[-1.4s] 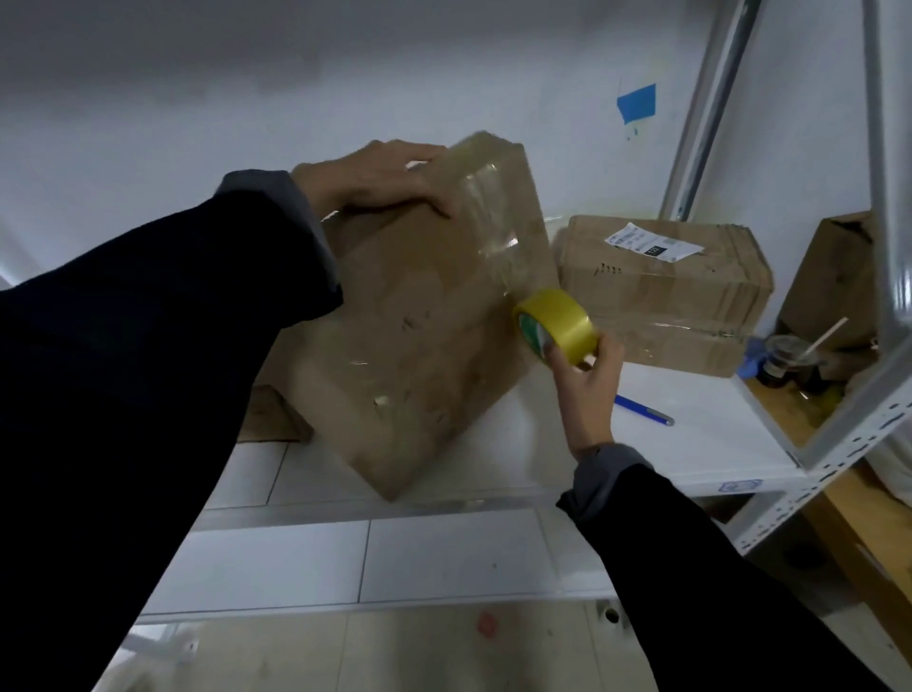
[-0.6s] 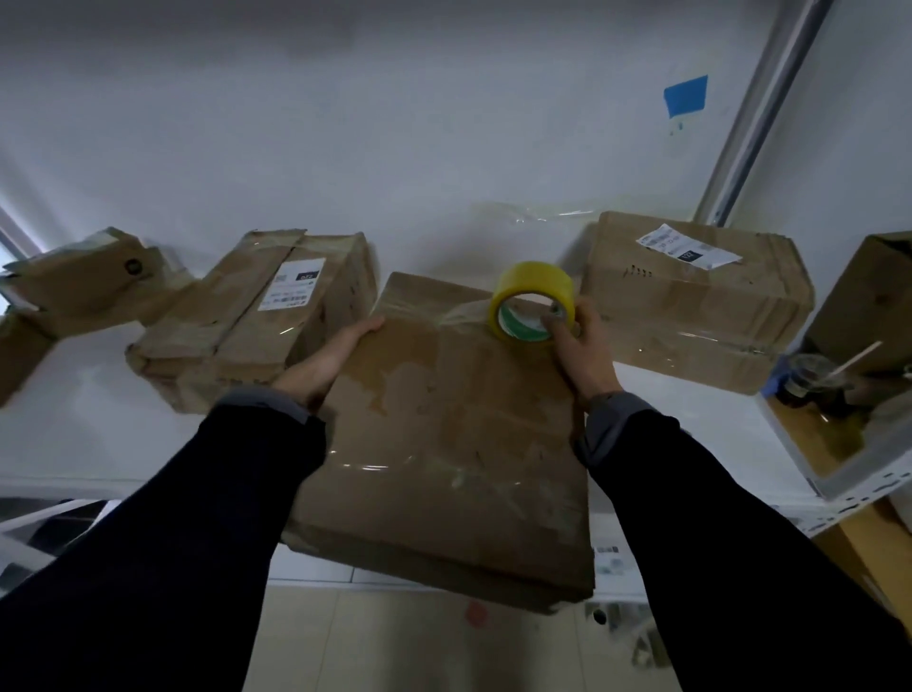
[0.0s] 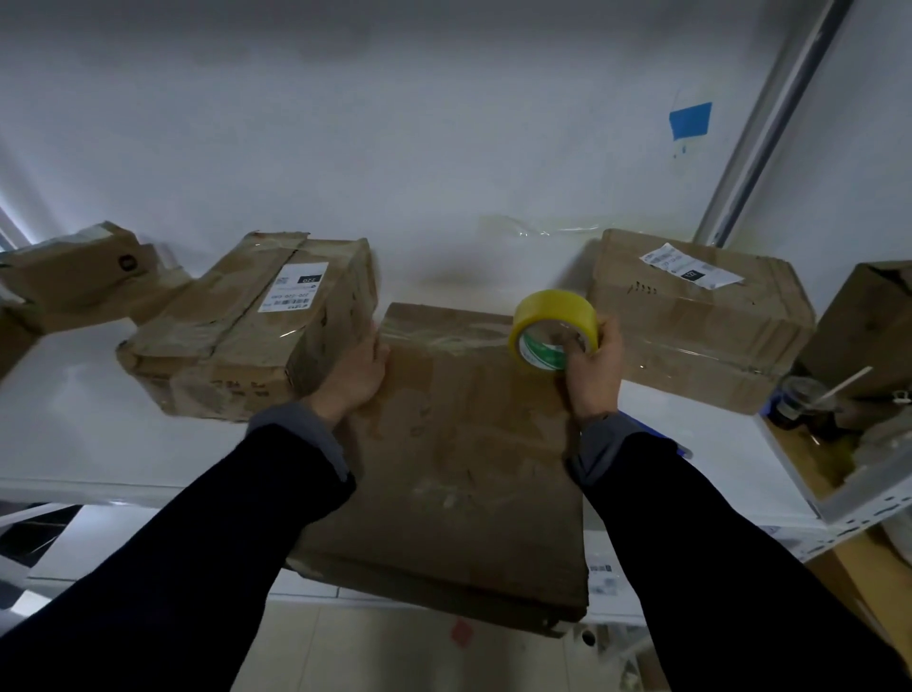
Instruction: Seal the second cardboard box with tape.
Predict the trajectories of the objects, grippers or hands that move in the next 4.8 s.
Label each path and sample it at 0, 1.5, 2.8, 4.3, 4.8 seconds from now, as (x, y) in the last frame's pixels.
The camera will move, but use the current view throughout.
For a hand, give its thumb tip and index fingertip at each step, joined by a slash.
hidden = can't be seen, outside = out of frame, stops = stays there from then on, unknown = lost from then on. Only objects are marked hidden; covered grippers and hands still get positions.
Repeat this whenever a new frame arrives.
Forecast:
large flat cardboard box: (453, 457) (463, 456) (487, 405) (438, 400) (423, 395)
yellow packing tape roll: (553, 331) (607, 389) (497, 175) (533, 282) (534, 271)
left hand: (387, 340)/(377, 320) (427, 318)/(405, 308) (409, 358)/(410, 383) (424, 232)/(406, 226) unknown
right hand: (566, 337)/(573, 332) (624, 390)/(630, 399) (519, 190)/(535, 184) (525, 297)/(529, 295) (512, 292)/(506, 290)

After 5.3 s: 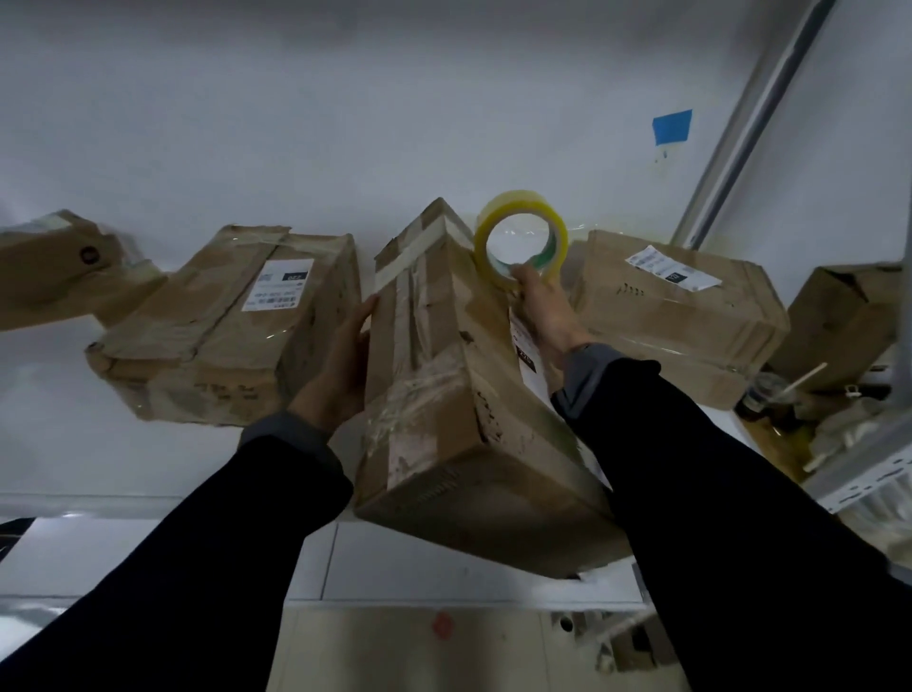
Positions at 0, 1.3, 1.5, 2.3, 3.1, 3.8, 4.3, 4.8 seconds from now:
large flat cardboard box: (470, 407) (421, 441) (420, 441) (450, 446) (452, 445) (451, 444) (451, 439) (434, 431)
yellow packing tape roll: (520, 240) (474, 302) (479, 305) (528, 307) (502, 295) (575, 286) (601, 300) (599, 295)
left hand: (381, 302)/(423, 317) (385, 348)/(349, 308) (384, 346)/(359, 311) (472, 364)/(423, 309) (472, 363)/(429, 316) (472, 366)/(430, 315) (507, 355)/(447, 310) (544, 317)/(498, 288)
right hand: (514, 264)/(515, 260) (498, 304)/(496, 276) (498, 309)/(506, 284) (560, 313)/(554, 282) (523, 303)/(519, 314) (612, 291)/(613, 257) (630, 299)/(630, 269) (626, 290)/(628, 262)

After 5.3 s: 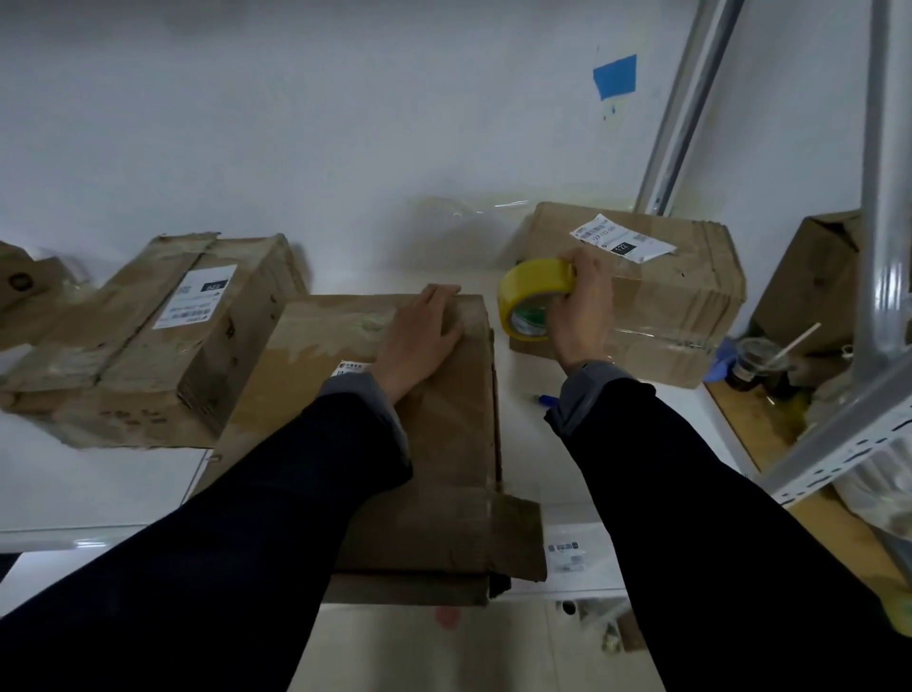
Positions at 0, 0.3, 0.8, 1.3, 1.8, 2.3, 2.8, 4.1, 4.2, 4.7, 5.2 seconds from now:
large flat cardboard box: (392, 442) (391, 446) (386, 448) (377, 446) (373, 442) (397, 408) (348, 405) (355, 394) (352, 393) (347, 399) (344, 397)
yellow packing tape roll: (534, 300) (536, 315) (523, 348) (515, 339) (508, 338) (487, 211) (340, 151) (487, 264) stops
blue utility knife: (550, 402) (550, 402) (550, 402) (550, 402) (550, 402) (550, 402) (550, 402) (550, 402) (550, 402) (549, 399) (577, 248)
left hand: (459, 320)/(457, 288) (482, 344)/(460, 291) (411, 327)/(394, 285) (297, 324)/(282, 336) (290, 323)/(279, 339) (305, 320)/(325, 350) (294, 195)/(311, 195) (377, 172)/(386, 169) (412, 185)/(404, 162) (426, 216)/(446, 166) (478, 200)/(490, 201)
right hand: (561, 297)/(564, 264) (569, 317)/(561, 286) (543, 351)/(553, 354) (503, 355)/(508, 358) (497, 368)/(492, 366) (493, 245)/(506, 239) (379, 163)/(397, 138) (498, 267)/(518, 249) (492, 296)/(512, 283) (564, 409)/(556, 399) (597, 248)/(595, 273)

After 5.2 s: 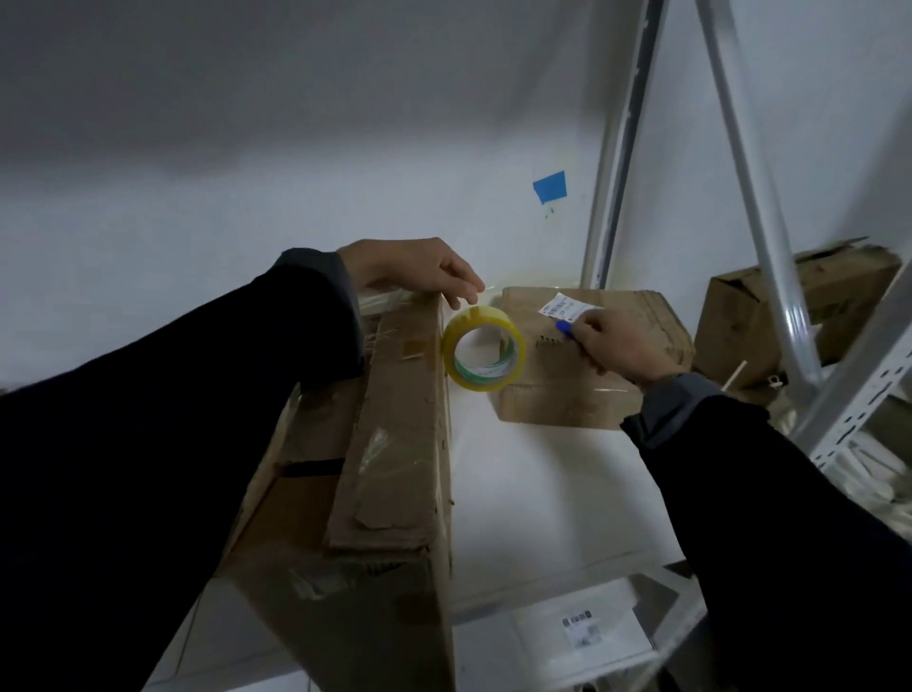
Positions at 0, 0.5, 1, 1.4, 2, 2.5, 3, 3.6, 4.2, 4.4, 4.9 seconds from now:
yellow packing tape roll: (483, 348) (482, 349) (483, 350) (483, 351) (482, 346) (479, 344) (478, 346) (515, 349) (510, 311) (506, 304) (510, 273)
blue utility knife: (570, 330) (504, 321) (484, 316) (479, 317) (543, 447) (537, 466) stops
left hand: (475, 296)/(480, 295) (477, 305)/(470, 317) (462, 311)/(462, 321) (453, 306)/(452, 317) (473, 301)/(473, 309) (472, 301)/(473, 311) (455, 305)/(445, 286) (465, 297)/(443, 276) (477, 277)/(458, 277) (448, 273)/(449, 275) (443, 226)/(451, 240)
right hand: (576, 325)/(579, 345) (484, 305)/(478, 307) (476, 302)/(468, 312) (468, 306)/(460, 314) (540, 453)/(535, 453) (501, 370)/(518, 323) (504, 343)/(498, 319) (523, 349)/(536, 331) (493, 320)/(532, 301) (485, 315)/(527, 292) (500, 272)/(534, 244)

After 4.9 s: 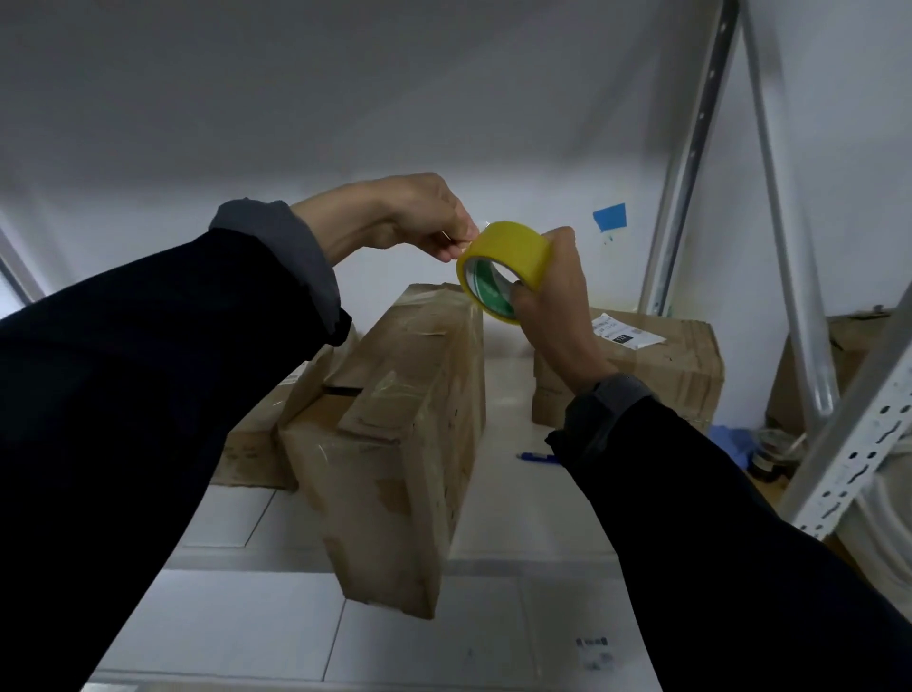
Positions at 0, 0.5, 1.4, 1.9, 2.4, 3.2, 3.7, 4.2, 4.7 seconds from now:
large flat cardboard box: (396, 431) (396, 431) (397, 434) (393, 431) (394, 433) (397, 431) (400, 437) (390, 430) (381, 417)
yellow packing tape roll: (504, 271) (470, 295) (553, 352) (552, 435) (525, 477) (481, 488) (481, 491) (466, 470) (428, 397)
left hand: (466, 235)/(470, 245) (353, 241)/(357, 248) (325, 352)/(321, 358) (330, 369)/(330, 367) (322, 389)/(314, 389) (325, 389)/(338, 397) (404, 413)/(378, 405) (388, 419)/(350, 353) (321, 376)/(310, 375)
right hand: (507, 273)/(532, 253) (498, 296)/(487, 261) (579, 338)/(552, 308) (570, 426)/(552, 388) (544, 473)/(533, 439) (495, 491)/(497, 461) (495, 493)/(498, 467) (453, 496)/(457, 474) (436, 397)/(441, 381)

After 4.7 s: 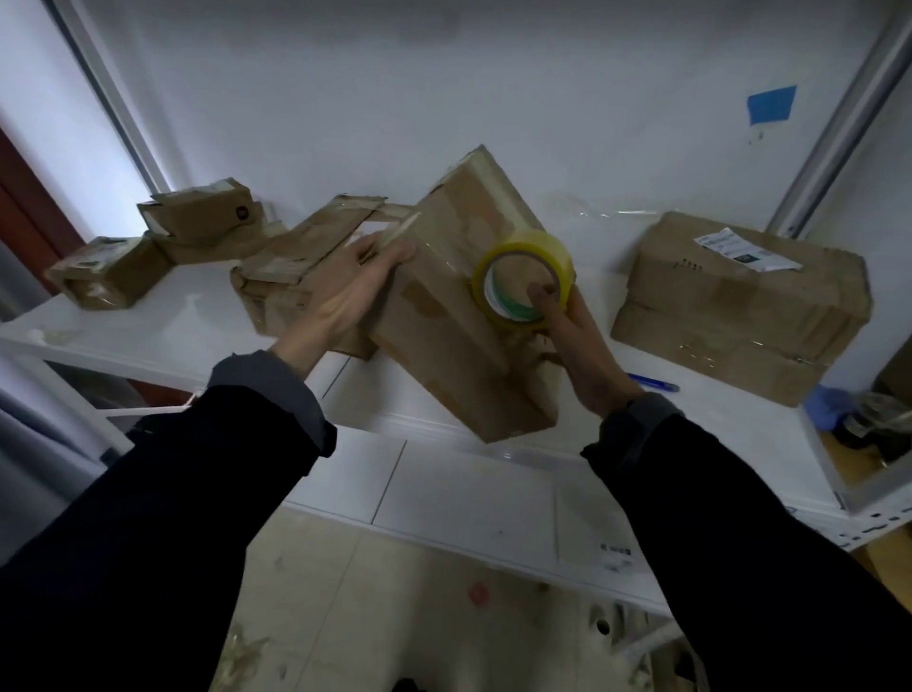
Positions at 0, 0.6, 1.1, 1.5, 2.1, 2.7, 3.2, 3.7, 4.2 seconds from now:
large flat cardboard box: (463, 300) (500, 323) (493, 321) (501, 318) (505, 317) (507, 318) (501, 319) (495, 300) (522, 267)
yellow packing tape roll: (523, 281) (491, 295) (518, 299) (504, 295) (621, 315) (642, 378) (640, 376) (640, 314) (553, 157)
left hand: (421, 236)/(402, 239) (407, 325)/(427, 333) (408, 325)/(411, 307) (503, 343)/(467, 298) (511, 352)/(468, 295) (477, 317)/(469, 299) (436, 315)/(439, 336) (412, 310)/(424, 327) (459, 335)/(464, 349)
right hand: (534, 280)/(538, 268) (510, 303)/(525, 300) (534, 306)/(543, 279) (520, 309)/(542, 286) (646, 319)/(641, 281) (659, 383)/(659, 367) (647, 370)/(650, 365) (607, 323)/(623, 323) (568, 168)/(582, 149)

